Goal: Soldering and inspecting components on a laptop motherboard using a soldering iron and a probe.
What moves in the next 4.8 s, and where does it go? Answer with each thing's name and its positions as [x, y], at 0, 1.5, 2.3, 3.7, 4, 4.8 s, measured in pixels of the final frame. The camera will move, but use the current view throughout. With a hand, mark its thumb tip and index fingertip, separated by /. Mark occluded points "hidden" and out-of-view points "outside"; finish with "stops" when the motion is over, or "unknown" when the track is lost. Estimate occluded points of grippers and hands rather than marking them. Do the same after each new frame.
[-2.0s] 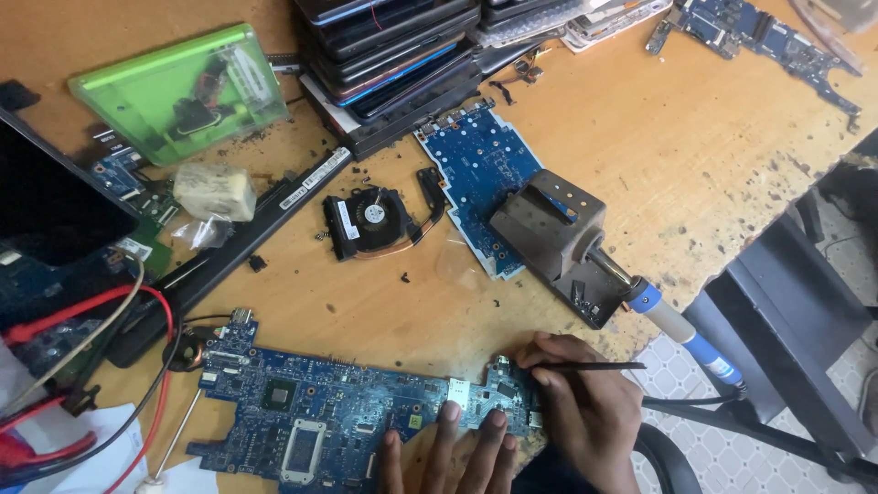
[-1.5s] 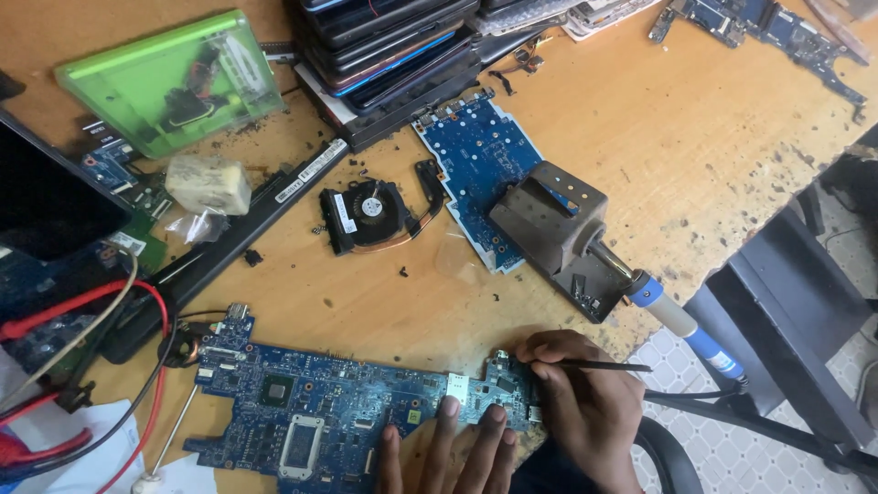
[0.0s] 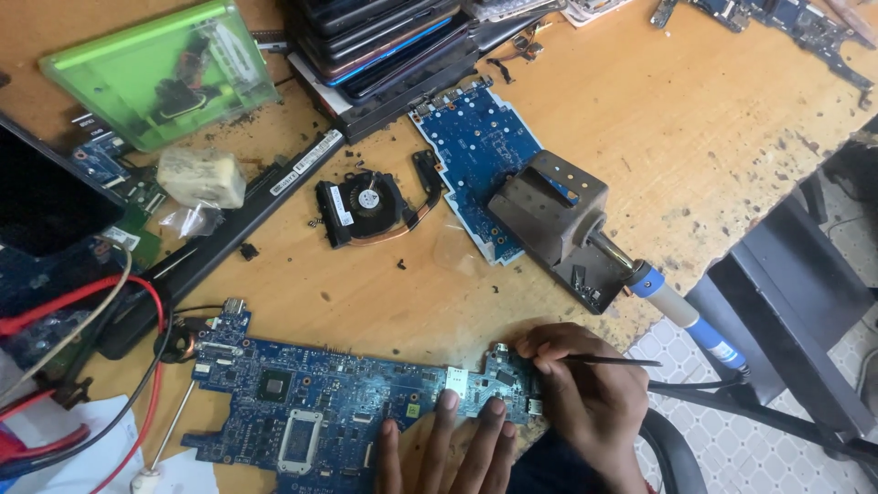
thin black tweezers-like probe: [590, 360] [592, 367] [588, 369] [635, 441] [613, 379] [601, 359]
left hand: [530, 461]/[512, 421] outside/[509, 429] [516, 487]/[504, 431] [504, 493]/[507, 442] [515, 489]/[515, 434] outside/[511, 427]
right hand: [545, 360]/[539, 356] [537, 366]/[537, 363] [541, 370]/[544, 365] [572, 406]/[585, 409] [587, 366]/[589, 366] [564, 354]/[565, 349]

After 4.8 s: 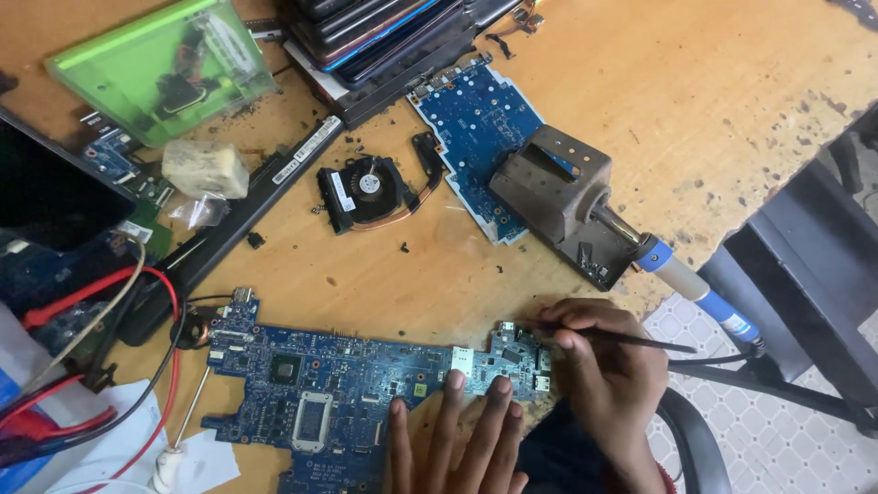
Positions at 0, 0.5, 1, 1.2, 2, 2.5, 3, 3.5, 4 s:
thin black tweezers-like probe: [606, 335] [601, 331] [589, 342] [592, 340] [608, 392] [581, 395] [581, 401] stops
left hand: [532, 471]/[519, 405] [537, 472]/[518, 404] [534, 474]/[515, 402] [537, 471]/[515, 401] [547, 481]/[522, 397] [543, 471]/[524, 392] [544, 463]/[527, 400] stops
right hand: [569, 330]/[570, 326] [558, 331]/[559, 322] [540, 332]/[545, 330] [544, 330]/[548, 330] [550, 374]/[566, 373] [545, 364]/[552, 373] stops

